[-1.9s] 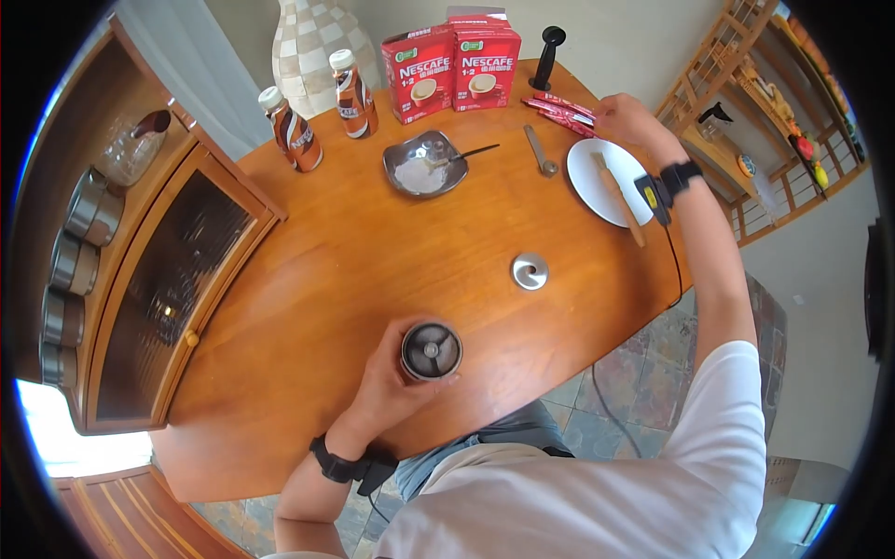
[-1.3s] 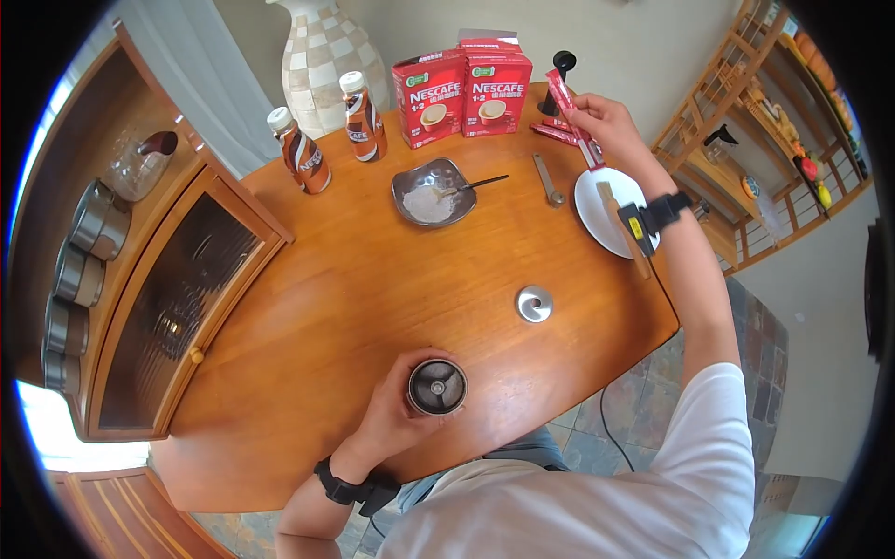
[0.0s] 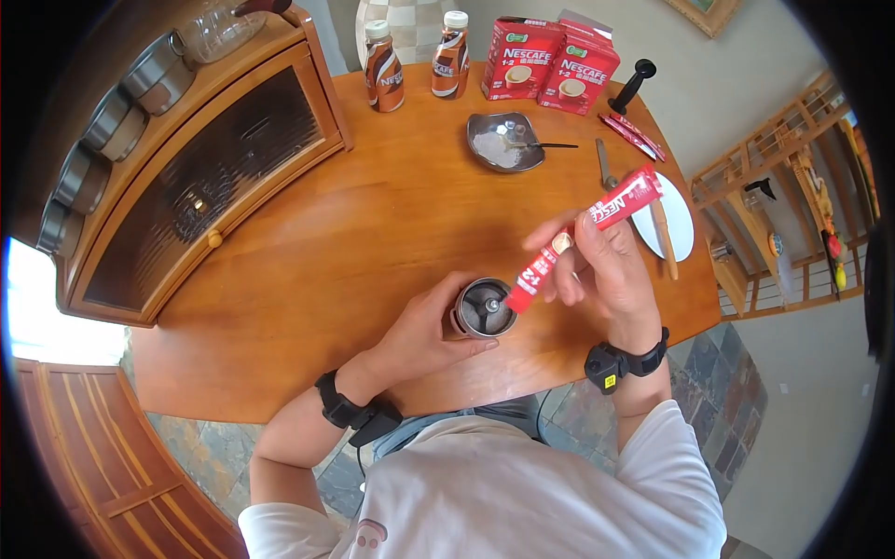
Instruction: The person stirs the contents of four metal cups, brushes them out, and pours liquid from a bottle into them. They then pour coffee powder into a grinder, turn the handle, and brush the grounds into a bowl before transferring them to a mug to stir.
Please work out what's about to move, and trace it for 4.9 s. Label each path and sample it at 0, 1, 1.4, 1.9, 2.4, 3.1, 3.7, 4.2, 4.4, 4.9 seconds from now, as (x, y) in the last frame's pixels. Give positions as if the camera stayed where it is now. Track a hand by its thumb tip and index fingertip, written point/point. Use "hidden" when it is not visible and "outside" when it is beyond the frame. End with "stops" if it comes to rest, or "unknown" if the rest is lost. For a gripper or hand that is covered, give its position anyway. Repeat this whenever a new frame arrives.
manual coffee grinder body: (484, 309) (487, 309) (470, 288) (477, 296) (479, 298) (473, 305) (472, 304) (476, 300) stops
red Nescafe stick sachet: (582, 232) (578, 243) (562, 257) (553, 250) (573, 249) (534, 219) (528, 204) (536, 203) (547, 201) (521, 215)
right hand: (572, 215)/(530, 245) (554, 269)/(540, 257) (566, 269)/(538, 250) (534, 258)/(520, 236) (536, 258)/(521, 239) (490, 261)/(474, 229) (491, 266)/(492, 221) (503, 252)/(505, 231) (505, 231)/(513, 183) (505, 245)/(495, 226)

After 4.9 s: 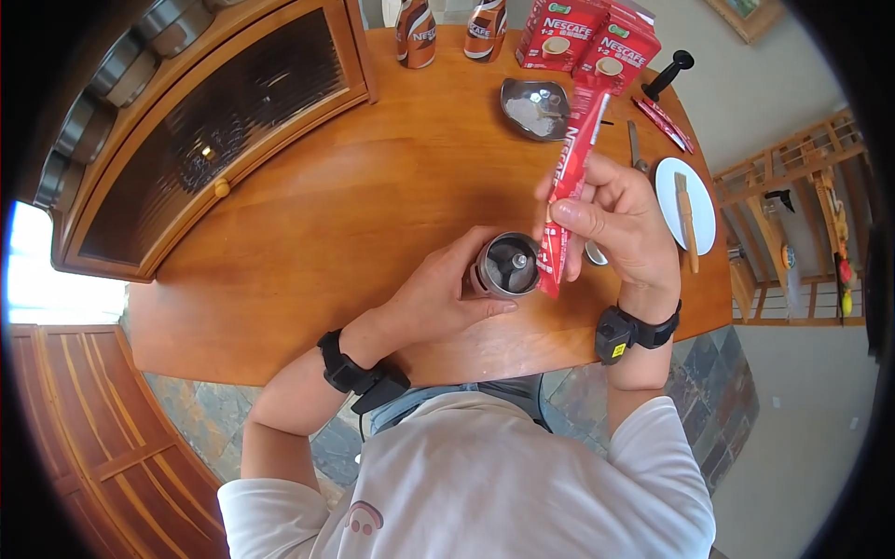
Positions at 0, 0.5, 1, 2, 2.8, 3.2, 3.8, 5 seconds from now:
manual coffee grinder body: (506, 267) (507, 267) (507, 268) (506, 267) (506, 268) (500, 269) (485, 275) (510, 278)
red Nescafe stick sachet: (571, 179) (583, 196) (553, 184) (611, 270) (608, 297) (602, 317) (584, 294) (560, 208)
left hand: (511, 311)/(507, 240) (511, 311)/(506, 241) (512, 310)/(507, 237) (511, 310)/(509, 238) (512, 312)/(510, 240) (510, 312)/(507, 241) (511, 307)/(509, 243) (544, 264)/(540, 238)
right hand: (550, 209)/(538, 189) (559, 217)/(557, 199) (527, 213)/(528, 199) (550, 297)/(573, 271) (557, 288)/(572, 268) (551, 315)/(579, 287) (555, 315)/(553, 285) (559, 326)/(573, 197)

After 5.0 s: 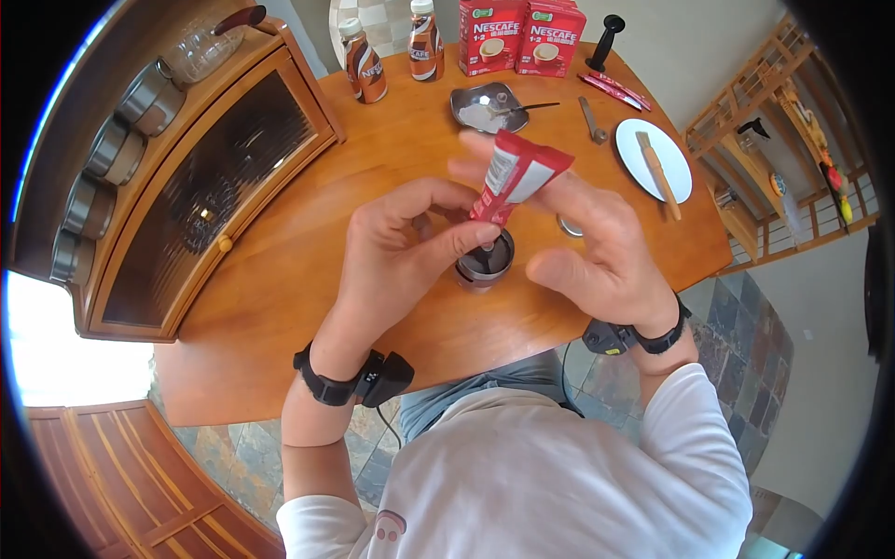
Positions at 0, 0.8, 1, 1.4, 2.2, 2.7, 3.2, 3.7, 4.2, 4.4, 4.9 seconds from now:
red Nescafe stick sachet: (506, 184) (528, 181) (528, 189) (645, 79) (622, 106) stops
round steel grinder lid: (569, 225) (569, 225) (569, 225) (569, 225) (569, 225) (529, 212) (489, 248) stops
metal grinder crank handle: (590, 119) (590, 119) (590, 119) (590, 119) (590, 119) (590, 119) (590, 119) (590, 119) (590, 119) (588, 116) (595, 177)
left hand: (493, 230)/(485, 211) (502, 247)/(500, 214) (501, 266)/(500, 212) (412, 192)/(408, 183) (420, 212)/(417, 205) (492, 308)/(488, 224) (493, 297)/(491, 235) (491, 296)/(490, 233) (493, 300)/(487, 241) stops
right hand: (509, 273)/(488, 165) (525, 192)/(513, 154) (525, 208)/(513, 173) (670, 70)/(665, 72) (605, 142)/(601, 138) (539, 242)/(528, 190) (495, 275)/(469, 217) (486, 291)/(457, 225) (561, 126)/(573, 102) (581, 151)/(588, 129) (603, 183)/(602, 182)

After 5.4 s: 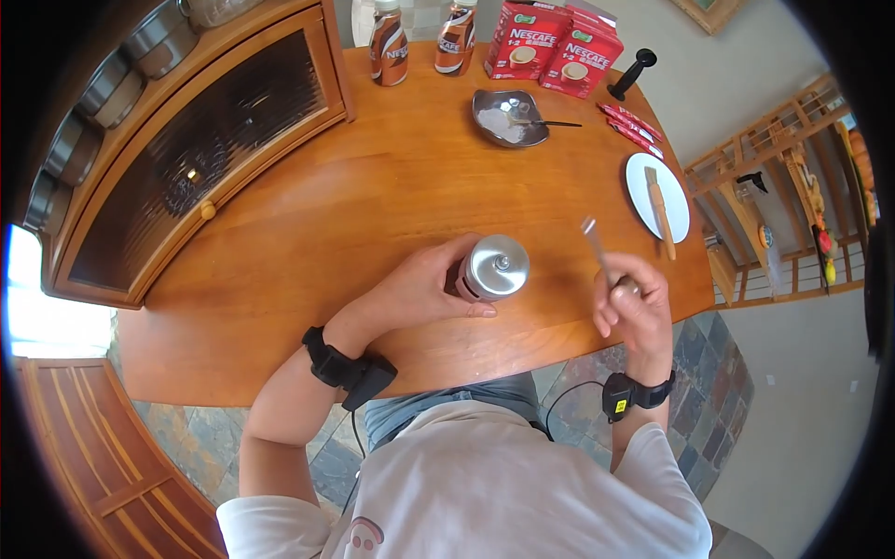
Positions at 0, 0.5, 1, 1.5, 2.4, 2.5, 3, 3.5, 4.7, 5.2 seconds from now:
manual coffee grinder body: (488, 273) (490, 275) (489, 275) (491, 277) (490, 281) (490, 284) (490, 285) (490, 279) (488, 251) (483, 241)
round steel grinder lid: (499, 264) (502, 266) (502, 267) (501, 270) (502, 273) (502, 276) (502, 278) (502, 273) (500, 244) (492, 234)
metal grinder crank handle: (603, 254) (552, 260) (548, 260) (535, 230) (529, 240) (528, 240) (529, 245) (549, 241) (495, 188) (482, 313)
left hand: (491, 318)/(494, 253) (488, 311)/(493, 248) (494, 314)/(500, 255) (499, 309)/(500, 258) (488, 315)/(501, 270) (486, 320)/(503, 276) (478, 322)/(504, 256) (501, 315)/(505, 271) (495, 289)/(497, 240) (492, 289)/(494, 234)
right hand: (613, 298)/(600, 252) (578, 286)/(566, 250) (581, 275)/(562, 244) (572, 225)/(546, 204) (565, 220)/(534, 206) (560, 219)/(531, 205) (564, 220)/(533, 207) (577, 234)/(572, 205) (476, 144)/(473, 126) (483, 408)/(482, 385)

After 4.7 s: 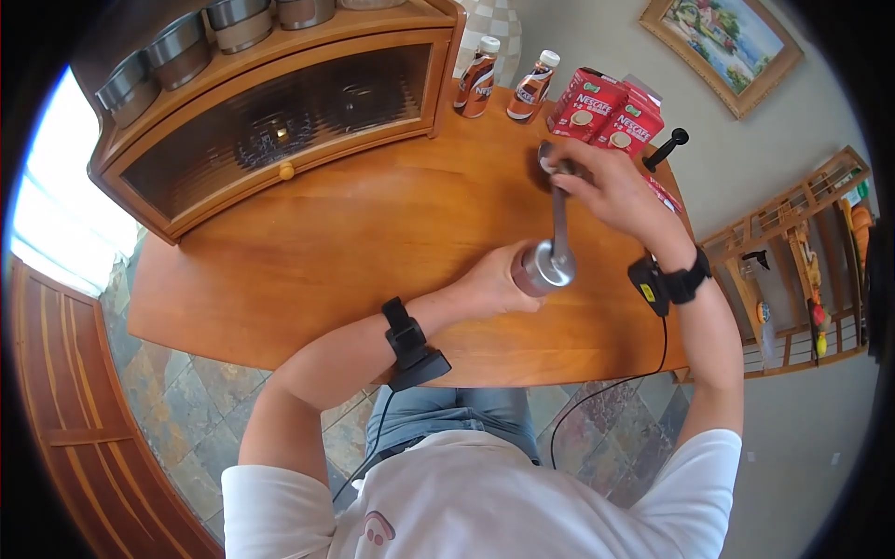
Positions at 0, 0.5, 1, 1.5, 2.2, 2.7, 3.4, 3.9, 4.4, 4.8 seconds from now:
round steel grinder lid: (555, 263) (550, 253) (552, 254) (548, 254) (546, 253) (553, 265) (555, 254) (547, 252) (538, 278) (539, 251)
metal grinder crank handle: (559, 217) (548, 305) (560, 216) (549, 296) (514, 219) (556, 219) (577, 241) (590, 256) (588, 252) (587, 249)
left hand: (544, 300)/(550, 261) (542, 299)/(549, 256) (541, 298)/(548, 252) (548, 305)/(552, 256) (546, 299)/(546, 257) (551, 310)/(552, 274) (558, 296)/(550, 253) (547, 299)/(543, 262) (547, 304)/(549, 279) (542, 300)/(540, 255)
right hand: (559, 176)/(558, 163) (540, 383)/(548, 356) (558, 182)/(566, 166) (547, 378)/(552, 360) (466, 194)/(472, 170) (548, 181)/(557, 170) (489, 343)/(493, 322) (624, 270)/(634, 258) (466, 250)/(475, 219) (619, 252)/(630, 240)

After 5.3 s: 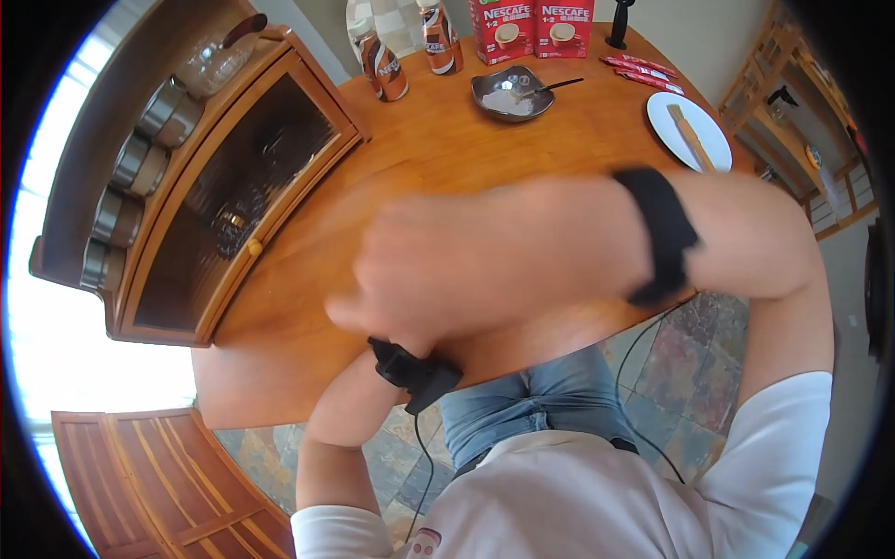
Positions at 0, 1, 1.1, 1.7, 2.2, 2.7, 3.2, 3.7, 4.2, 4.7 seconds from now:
round steel grinder lid: (500, 205) (493, 211) (500, 209) (502, 221) (513, 212) (514, 222) (515, 221) (517, 219) stops
metal grinder crank handle: (543, 194) (541, 240) (553, 233) (554, 251) (556, 222) (557, 197) (562, 192) (566, 187) (572, 183) (577, 180)
left hand: (525, 265)/(509, 224) (532, 260)/(504, 193) (534, 264)/(490, 170) (538, 263)/(521, 217) (537, 277)/(526, 235) (543, 263)/(522, 214) (537, 266)/(530, 220) (539, 265)/(521, 218) (539, 265)/(528, 220) (539, 263)/(521, 220)
right hand: (435, 305)/(410, 290) (609, 321)/(617, 288) (623, 306)/(627, 278) (630, 317)/(622, 295) (407, 342)/(391, 311) (600, 185)/(611, 159) (406, 336)/(387, 316) (603, 181)/(601, 151) (421, 334)/(390, 327) (604, 168)/(608, 148)

